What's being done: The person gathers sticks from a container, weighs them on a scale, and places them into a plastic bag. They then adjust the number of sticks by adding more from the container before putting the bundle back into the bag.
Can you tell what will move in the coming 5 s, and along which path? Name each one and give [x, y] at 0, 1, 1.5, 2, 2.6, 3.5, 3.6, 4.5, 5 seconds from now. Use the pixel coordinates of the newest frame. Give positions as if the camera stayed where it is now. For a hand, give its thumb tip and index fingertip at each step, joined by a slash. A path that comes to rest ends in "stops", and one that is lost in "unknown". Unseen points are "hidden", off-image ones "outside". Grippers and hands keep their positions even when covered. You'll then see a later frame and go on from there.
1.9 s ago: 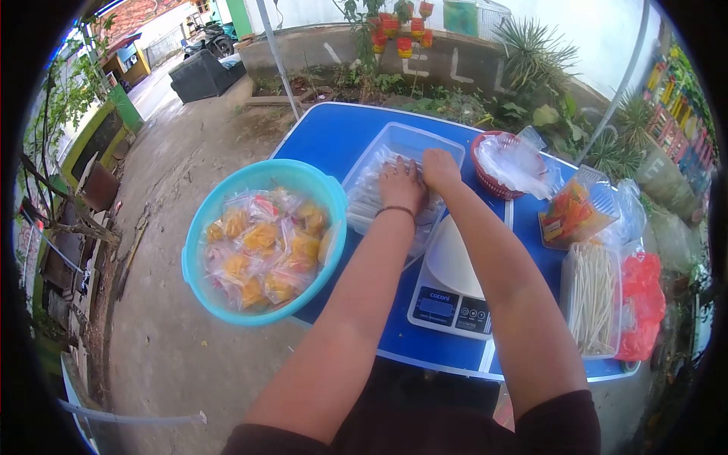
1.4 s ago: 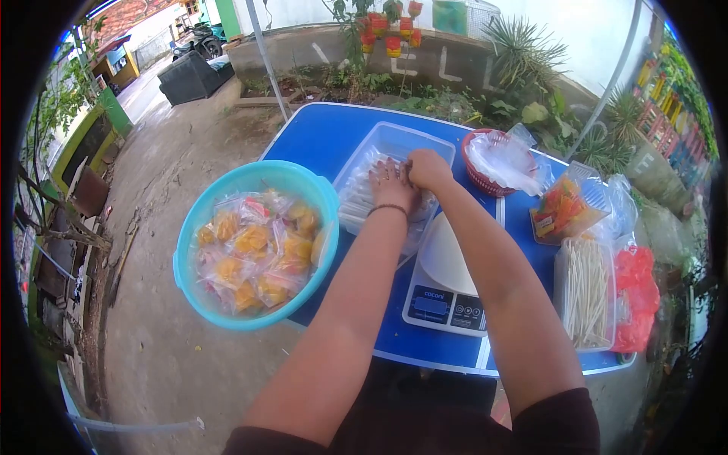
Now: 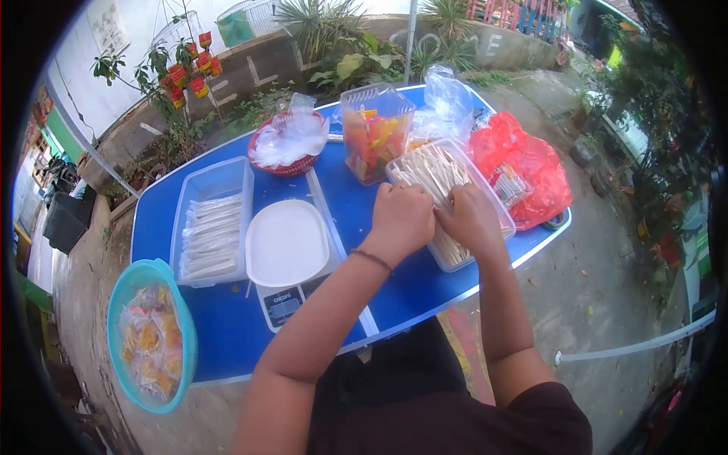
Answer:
bundle of pale sticks: [441, 196] [434, 172] [265, 167] [257, 210] [259, 237] [271, 235] [272, 236] [272, 243] [246, 241]
left hand: [426, 210]/[421, 210] [436, 172]/[440, 166] [273, 168]/[292, 176] [272, 224]/[286, 216] [260, 230]/[273, 227] [273, 236]/[292, 225] [276, 239]/[294, 226] [276, 238]/[285, 222] [250, 233]/[254, 220]
right hand: [444, 209]/[456, 205] [438, 185]/[443, 178] [304, 217]/[303, 202] [295, 240]/[293, 230] [293, 245]/[289, 237] [295, 247]/[298, 241] [293, 247]/[296, 243] [295, 249]/[300, 249] [300, 245]/[308, 249]

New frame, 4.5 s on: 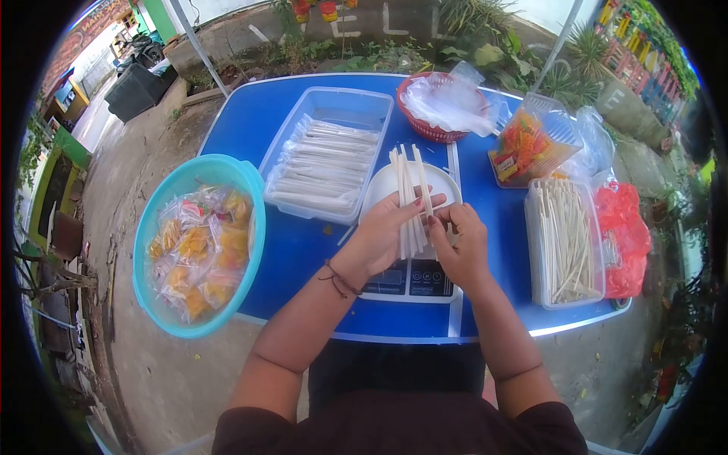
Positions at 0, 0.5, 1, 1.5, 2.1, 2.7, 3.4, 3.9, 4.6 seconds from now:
bundle of pale sticks: [409, 205] [376, 189] [402, 193] [404, 198] [409, 195] [392, 193] [378, 190] [397, 195] [394, 193]
left hand: [419, 203]/[431, 189] [389, 183]/[394, 170] [412, 197]/[426, 182] [419, 207]/[430, 188] [425, 207]/[431, 188] [413, 199]/[415, 180] [399, 187]/[396, 169] [411, 198]/[414, 179] [411, 199]/[413, 178]

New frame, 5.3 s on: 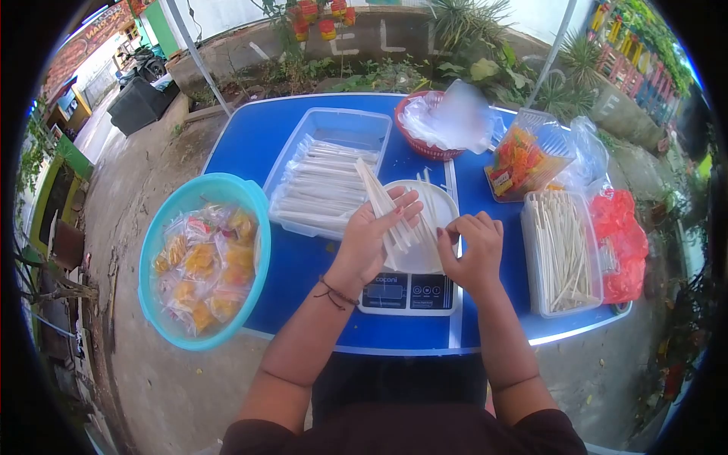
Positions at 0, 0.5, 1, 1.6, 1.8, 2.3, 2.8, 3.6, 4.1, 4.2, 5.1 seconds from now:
bundle of pale sticks: [384, 207] [404, 213] [402, 212] [379, 208] [393, 212] [403, 214] [422, 217] [399, 218] [405, 209] [420, 213] [424, 226]
left hand: [400, 207]/[402, 190] [419, 220]/[427, 203] [416, 217]/[424, 199] [391, 202]/[395, 184] [399, 207]/[410, 192] [412, 214]/[424, 197] [380, 198]/[388, 178] [402, 215]/[423, 186] [407, 208]/[422, 189] [398, 203]/[400, 180] [484, 271]/[507, 232]
right hand: [447, 233]/[453, 239] [427, 246]/[436, 249] [426, 248]/[431, 249] [441, 239]/[447, 244] [433, 242]/[440, 245] [421, 248]/[431, 252] [440, 237]/[447, 243] [418, 256]/[424, 259] [417, 254]/[427, 258] [423, 249]/[436, 254] [499, 258]/[509, 256]

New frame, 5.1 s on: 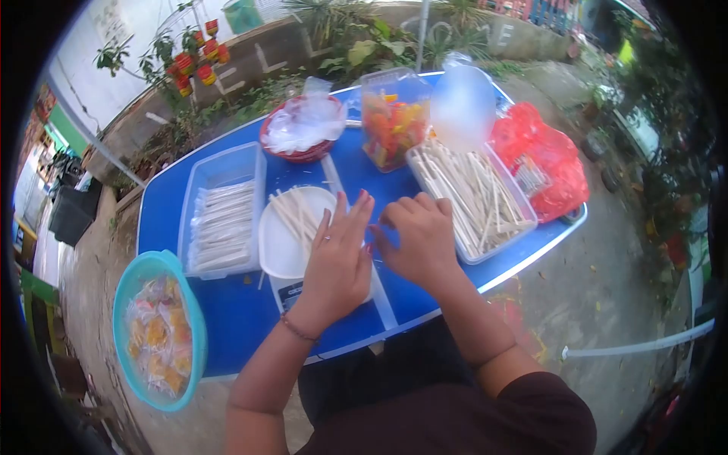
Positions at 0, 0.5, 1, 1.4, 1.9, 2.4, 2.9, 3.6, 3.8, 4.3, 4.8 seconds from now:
clear plastic bag: hidden hidden hidden hidden hidden [293, 134] [292, 131] [277, 220] [289, 240] [304, 255] [306, 266]
single pale stick: hidden [491, 199] [406, 180] [303, 219] hidden hidden hidden hidden hidden hidden hidden
left hand: [364, 249]/[369, 203] [469, 250]/[488, 224] [397, 247]/[417, 230] [283, 258]/[285, 245] [296, 228]/[294, 217] [287, 156]/[276, 126] [297, 160]/[288, 129] [281, 195]/[268, 182] [274, 224]/[269, 207] [290, 234]/[297, 226] [309, 246]/[310, 241]
right hand: [379, 230]/[390, 224] [505, 221]/[512, 225] [431, 225]/[435, 228] [324, 238]/[322, 227] [324, 197]/[315, 188] [319, 139]/[307, 129] [319, 123]/[302, 113] [284, 218]/[286, 203] [298, 231]/[299, 227] [311, 228]/[312, 222] [306, 230]/[306, 216]

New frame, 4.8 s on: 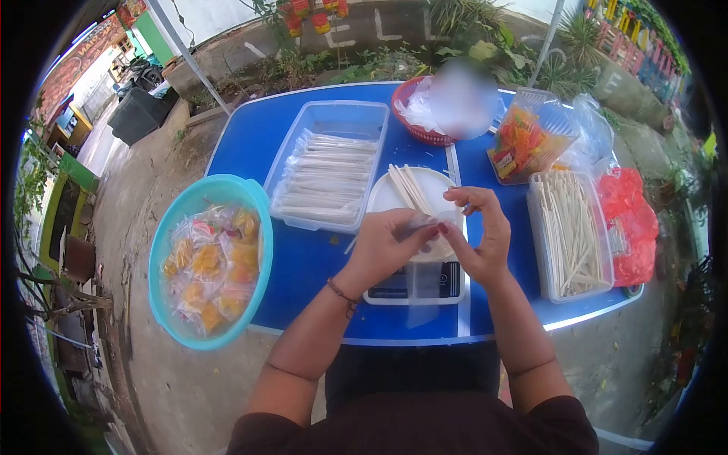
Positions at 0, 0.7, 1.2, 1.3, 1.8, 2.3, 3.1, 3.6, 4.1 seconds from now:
bundle of pale sticks: [414, 199] [414, 199] [414, 199] [422, 209] [426, 206] [417, 204] [451, 191] [493, 185] [520, 193]
clear plastic bag: [425, 253] [405, 259] [398, 234] [394, 231] [394, 232] [400, 233] [409, 238] [409, 244] [412, 253]
left hand: [433, 234]/[431, 228] [435, 245]/[425, 231] [410, 207]/[414, 208] [393, 195]/[402, 194] [389, 193]/[401, 188] [404, 196]/[417, 192] [421, 219]/[433, 216] [424, 221]/[427, 213] [434, 242]/[432, 232]
right hand: [445, 218]/[452, 206] [453, 225]/[453, 218] [461, 210]/[467, 200] [444, 224]/[452, 217] [439, 222]/[445, 226] [432, 224]/[436, 223] [438, 222]/[443, 217] [472, 196]/[472, 199] [507, 194]/[497, 192]

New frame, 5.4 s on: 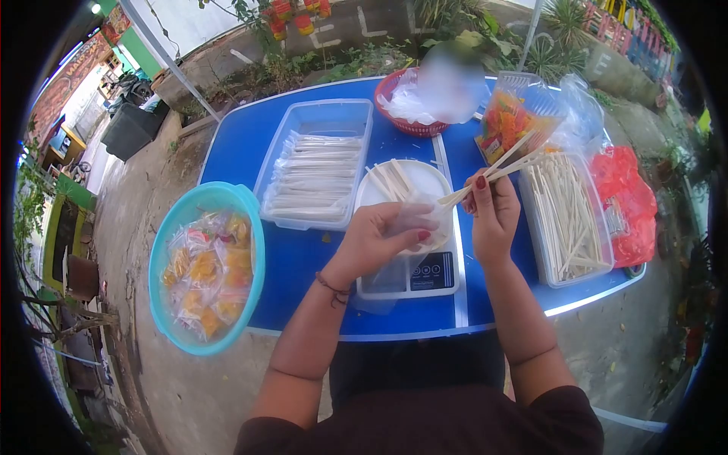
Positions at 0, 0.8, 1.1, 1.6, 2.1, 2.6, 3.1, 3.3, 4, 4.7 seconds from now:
bundle of pale sticks: [489, 173] [451, 185] [445, 210] [418, 238] [421, 230] [390, 198] [399, 196] [402, 196] [390, 194] [418, 221]
clear plastic bag: [400, 247] [401, 249] [398, 254] [400, 247] [408, 228] [376, 209] [381, 209] [382, 208] [373, 202] [402, 223]
left hand: [425, 235]/[429, 209] [411, 212]/[423, 203] [417, 220]/[428, 212] [406, 205]/[416, 195] [416, 224]/[426, 215] [375, 182]/[389, 175] [382, 191]/[391, 183] [385, 192]/[396, 184] [374, 181]/[385, 174] [411, 216]/[418, 204]
right hand: [482, 180]/[470, 179] [440, 200]/[432, 191] [449, 188]/[453, 155] [440, 192]/[445, 170] [443, 191]/[442, 196] [425, 220]/[437, 215] [430, 209]/[437, 212] [430, 208]/[434, 208] [418, 226]/[410, 209] [422, 219]/[423, 212]

